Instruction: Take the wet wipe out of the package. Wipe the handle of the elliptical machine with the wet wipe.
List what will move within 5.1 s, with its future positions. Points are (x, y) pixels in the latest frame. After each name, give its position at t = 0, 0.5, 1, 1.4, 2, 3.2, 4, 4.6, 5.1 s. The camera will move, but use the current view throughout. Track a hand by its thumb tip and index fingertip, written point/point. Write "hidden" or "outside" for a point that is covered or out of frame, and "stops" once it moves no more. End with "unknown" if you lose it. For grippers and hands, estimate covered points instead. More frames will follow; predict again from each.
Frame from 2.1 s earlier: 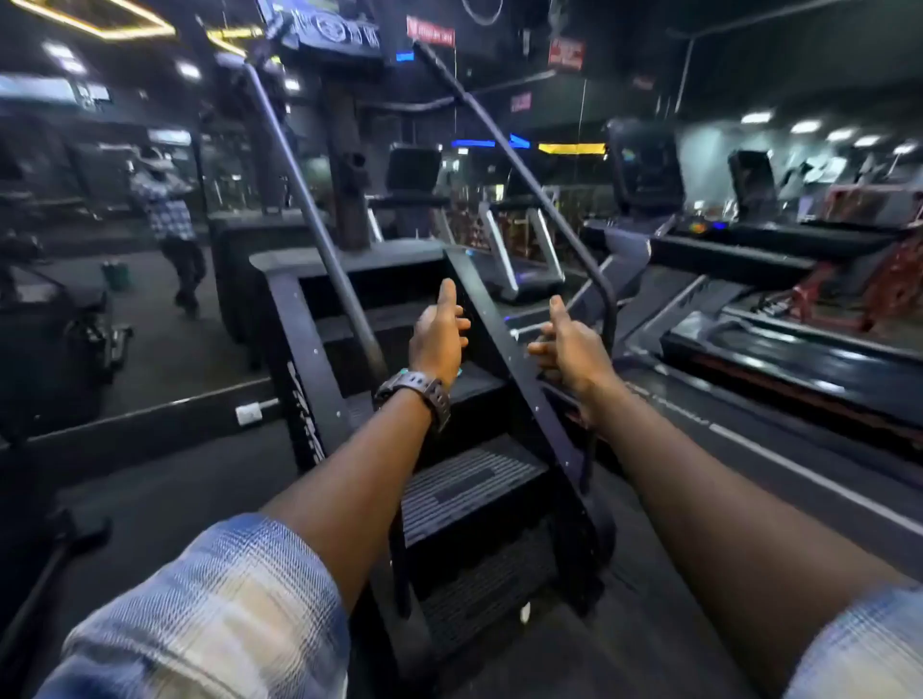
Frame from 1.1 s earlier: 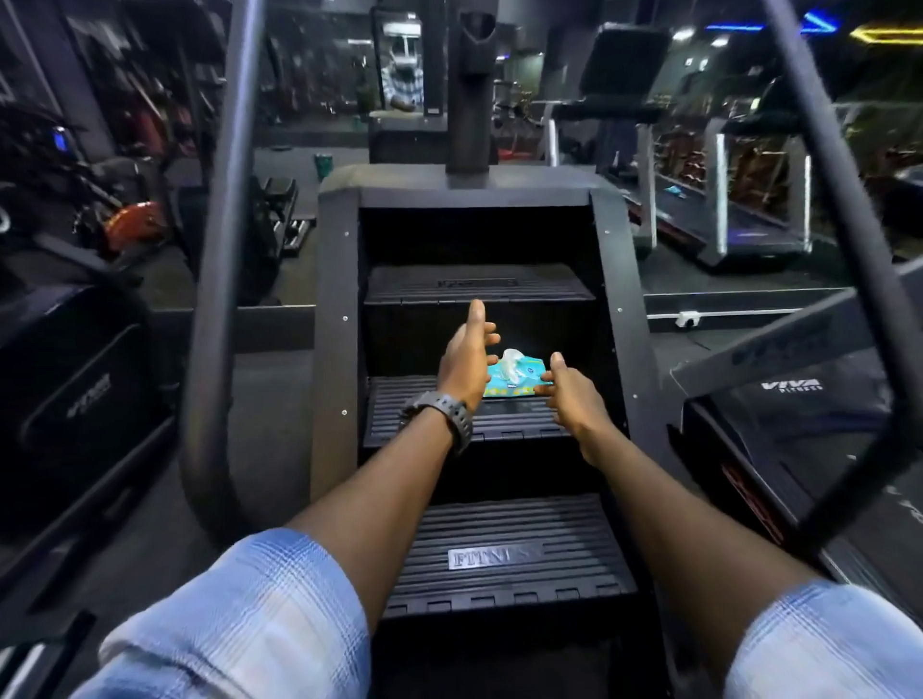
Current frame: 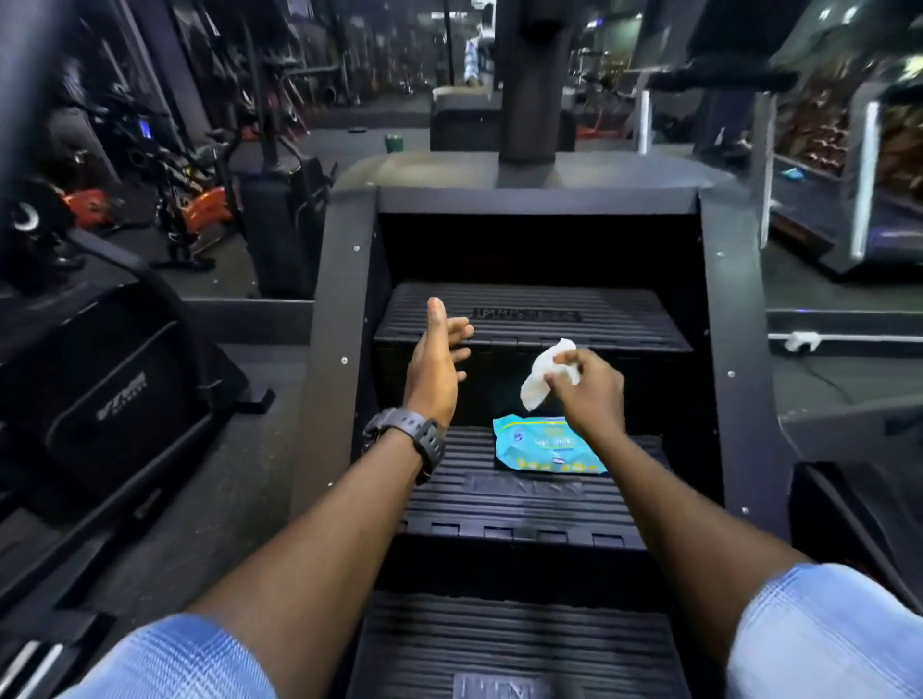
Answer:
white wet wipe: (548, 373) outside hidden outside outside outside outside outside outside
right hand: (551, 377)/(555, 364) outside unknown

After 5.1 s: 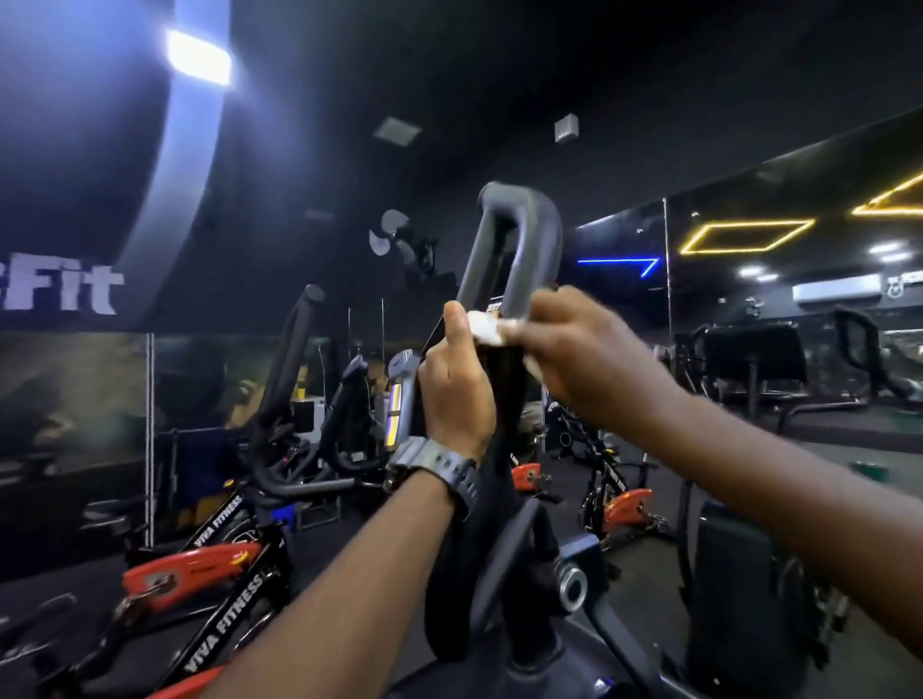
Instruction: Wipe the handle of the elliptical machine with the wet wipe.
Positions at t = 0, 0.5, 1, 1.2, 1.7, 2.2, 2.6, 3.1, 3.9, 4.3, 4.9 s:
white wet wipe: (487, 329) (448, 421) (425, 486) (495, 358) (460, 331) (436, 400) (436, 398) (431, 397) (419, 321) (437, 298) (424, 341)
left hand: (448, 300)/(506, 323) (439, 331)/(478, 343) (427, 361)/(471, 350) (428, 366)/(469, 350) (416, 343)/(446, 317) (451, 381)/(445, 315) (451, 391)/(441, 321) (452, 384)/(439, 318) (435, 337)/(459, 339) (434, 301)/(462, 295) (476, 263)/(484, 284)
right hand: (531, 349)/(505, 333) (481, 433)/(467, 424) (439, 477)/(442, 465) (508, 359)/(492, 348) (478, 315)/(473, 315) (446, 426)/(440, 424) (453, 440)/(442, 440) (453, 441)/(442, 426) (438, 319)/(440, 313) (442, 304)/(445, 302) (422, 360)/(428, 356)

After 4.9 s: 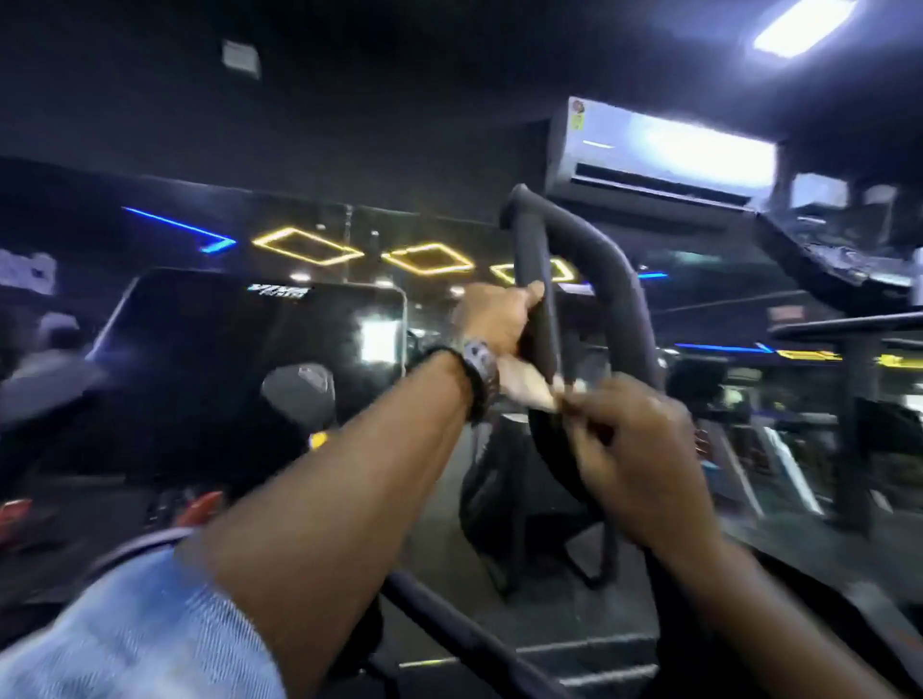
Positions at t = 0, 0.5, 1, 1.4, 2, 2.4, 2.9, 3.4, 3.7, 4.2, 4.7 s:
white wet wipe: (528, 385) (554, 390) (547, 352) (523, 325) (501, 207) (493, 246) (515, 205) (566, 246) (563, 237) (609, 271) (626, 320)
left hand: (546, 289)/(541, 314) (533, 257)/(547, 291) (528, 265)/(541, 286) (522, 255)/(537, 265) (505, 224)/(537, 233) (515, 230)/(524, 265) (541, 249)/(497, 220) (537, 258)/(499, 212) stops
right hand: (572, 416)/(556, 408) (564, 395)/(557, 378) (551, 349)/(532, 344) (542, 322)/(550, 301) (519, 198)/(513, 187) (494, 229)/(487, 239) (531, 194)/(524, 189) (579, 233)/(578, 215) (550, 226)/(557, 210) (581, 279)/(604, 252) (595, 312)/(622, 321)

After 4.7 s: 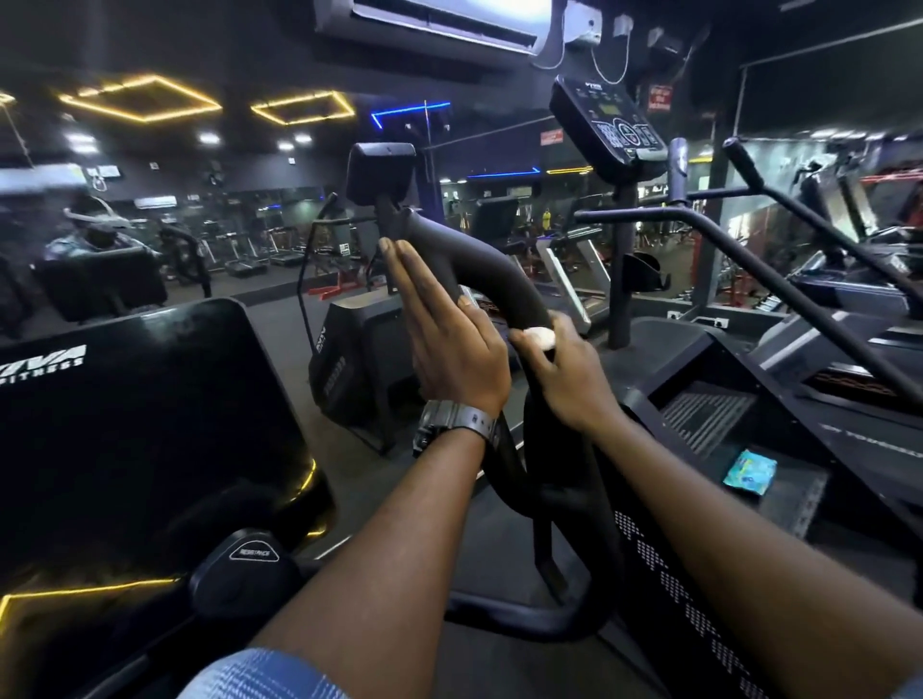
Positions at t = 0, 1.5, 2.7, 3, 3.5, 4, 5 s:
white wet wipe: (539, 339) (523, 353) (582, 464) (559, 498) (528, 468) (633, 584) (587, 617)
left hand: (453, 298)/(396, 246) (461, 300)/(403, 253) (519, 483)/(508, 466) (517, 490)/(528, 483) (519, 500)/(541, 490) (571, 515)/(573, 502) (566, 570)/(595, 590)
right hand: (512, 336)/(532, 335) (557, 373)/(522, 352) (597, 456)/(580, 441) (557, 505)/(554, 488) (533, 466)/(519, 449) (631, 591)/(631, 579) (591, 634)/(582, 621)

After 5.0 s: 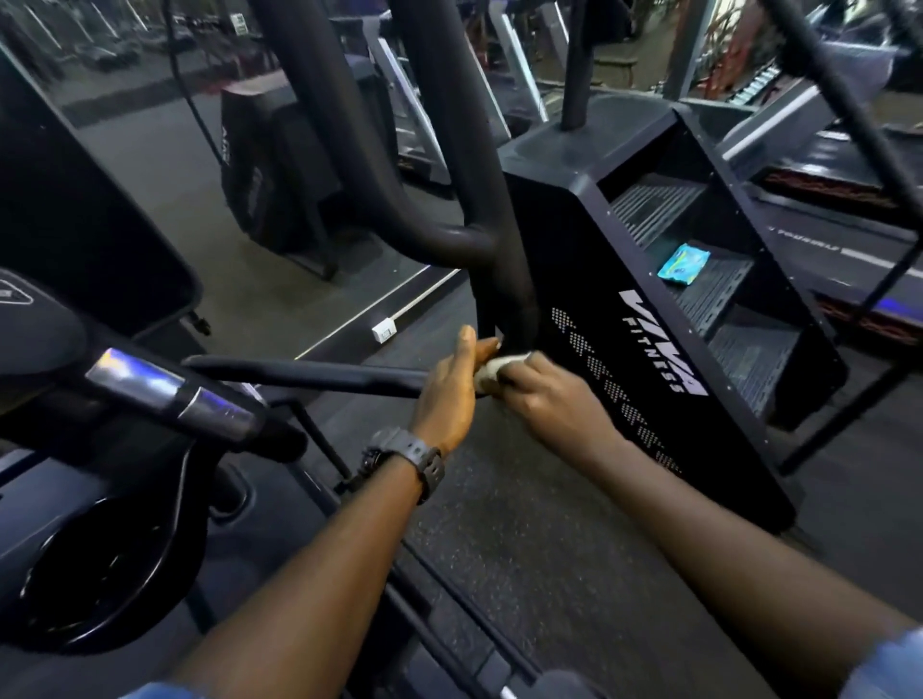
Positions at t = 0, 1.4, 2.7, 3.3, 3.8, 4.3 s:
white wet wipe: (498, 370) (449, 371) (484, 361) (488, 366) (508, 364) (472, 403)
left hand: (472, 321)/(507, 346) (391, 413)/(378, 357) (473, 419)/(465, 358) (439, 420)/(438, 361) (446, 421)/(437, 359) (421, 413)/(435, 359)
right hand: (500, 383)/(493, 375) (458, 378)/(455, 371) (499, 365)/(499, 356) (503, 377)/(497, 368) (527, 380)/(518, 365) (446, 412)/(442, 399)

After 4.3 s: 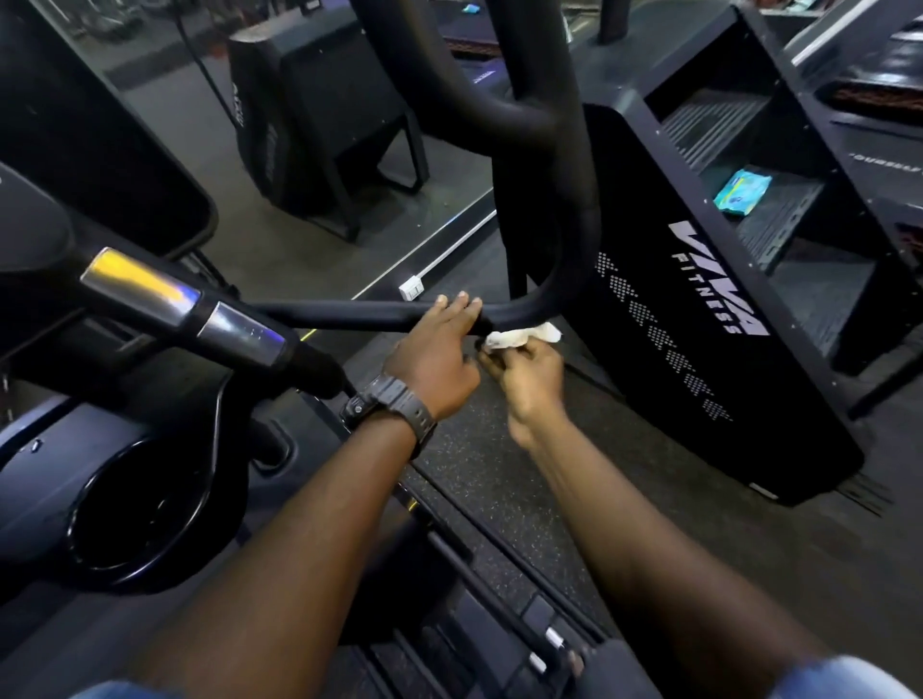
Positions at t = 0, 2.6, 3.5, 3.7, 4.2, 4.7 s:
white wet wipe: (521, 337) (367, 316) (561, 3) (587, 149) (622, 191) (573, 97)
left hand: (465, 347)/(478, 288) (390, 327)/(388, 309) (532, 107)/(545, 124) (526, 110)/(520, 116) (524, 118)/(522, 124) (493, 110)/(492, 118)
right hand: (492, 349)/(486, 334) (379, 309)/(387, 299) outside (609, 150)/(600, 144) (610, 201)/(602, 173) (570, 116)/(569, 65)

